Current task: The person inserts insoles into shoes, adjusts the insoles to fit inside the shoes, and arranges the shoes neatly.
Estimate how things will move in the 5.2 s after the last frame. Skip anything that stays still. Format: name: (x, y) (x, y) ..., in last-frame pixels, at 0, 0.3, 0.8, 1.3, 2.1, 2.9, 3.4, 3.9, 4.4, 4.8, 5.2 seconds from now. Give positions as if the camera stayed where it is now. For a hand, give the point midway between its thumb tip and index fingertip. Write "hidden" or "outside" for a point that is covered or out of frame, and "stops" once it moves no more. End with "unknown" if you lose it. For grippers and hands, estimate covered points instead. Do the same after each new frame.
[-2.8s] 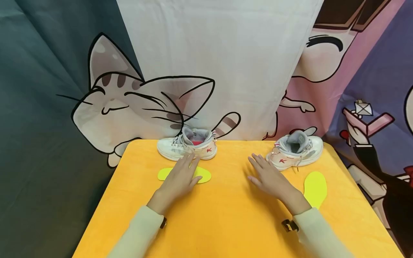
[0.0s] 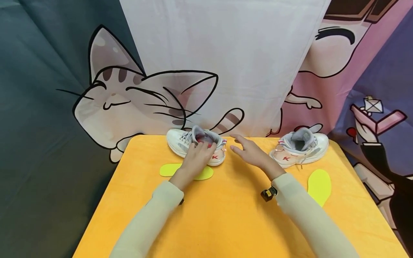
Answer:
white sneaker: (196, 145) (203, 149) (218, 156) (226, 163) (229, 170) (229, 171) stops
left hand: (211, 149) (216, 155) (225, 168) (230, 179) (216, 169) (222, 171) (221, 174) (229, 159) (230, 163) (231, 160) (229, 149)
right hand: (229, 140) (230, 139) (232, 152) (239, 166) (240, 167) (237, 170) stops

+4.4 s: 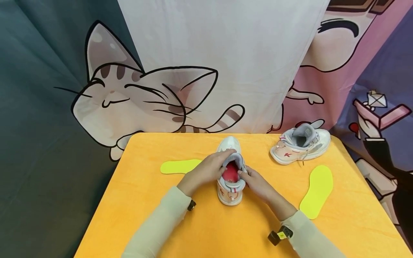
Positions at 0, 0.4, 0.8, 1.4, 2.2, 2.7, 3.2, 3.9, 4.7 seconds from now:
left hand: (231, 160) (232, 157) (230, 146) (231, 148) (225, 160) (224, 163) (221, 158) (225, 160) (218, 155)
right hand: (238, 168) (238, 171) (237, 170) (237, 171) (235, 163) (237, 163) (238, 162) stops

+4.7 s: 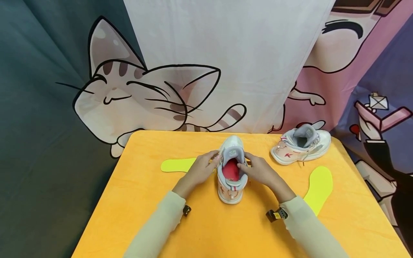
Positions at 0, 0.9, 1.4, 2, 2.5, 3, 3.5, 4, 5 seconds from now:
yellow insole: (184, 166) (184, 166) (190, 166) (190, 166) (192, 163) (193, 160) (206, 153) (221, 150) (233, 148)
left hand: (219, 154) (187, 161) (187, 162) (185, 163) (185, 163) (186, 160) (196, 156) (209, 156) (221, 155)
right hand: (239, 159) (253, 162) (258, 168) (258, 169) (256, 166) (258, 155) (254, 153) (236, 160) (236, 164)

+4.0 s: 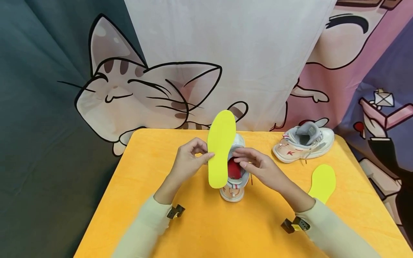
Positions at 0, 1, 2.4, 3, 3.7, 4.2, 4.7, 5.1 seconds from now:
yellow insole: (221, 148) (232, 146) (244, 150) (248, 151) (262, 152) (263, 159) (262, 163) (262, 162)
left hand: (210, 154) (222, 153) (222, 139) (227, 144) (230, 144) (234, 151) stops
right hand: (238, 158) (237, 162) (247, 152) (245, 149) (258, 152) (259, 161) stops

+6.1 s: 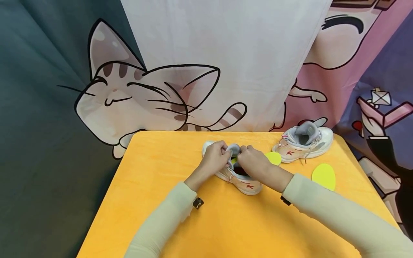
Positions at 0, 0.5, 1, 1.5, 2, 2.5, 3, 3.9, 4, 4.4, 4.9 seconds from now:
yellow insole: (258, 158) (247, 163) (249, 164) (247, 164) (243, 164) (238, 162) (241, 165) (240, 166) stops
right hand: (241, 161) (247, 163) (259, 170) (258, 168) (252, 166) (242, 165) (245, 166) (244, 168) (243, 167) (241, 167) (244, 164)

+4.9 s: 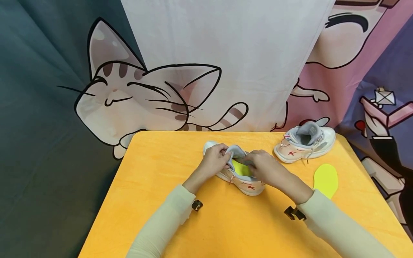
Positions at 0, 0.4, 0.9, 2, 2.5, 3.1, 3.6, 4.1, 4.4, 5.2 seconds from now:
right hand: (246, 165) (256, 163) (257, 157) (246, 160) (242, 161) (241, 163) (241, 164) (243, 167) (242, 163) (241, 164)

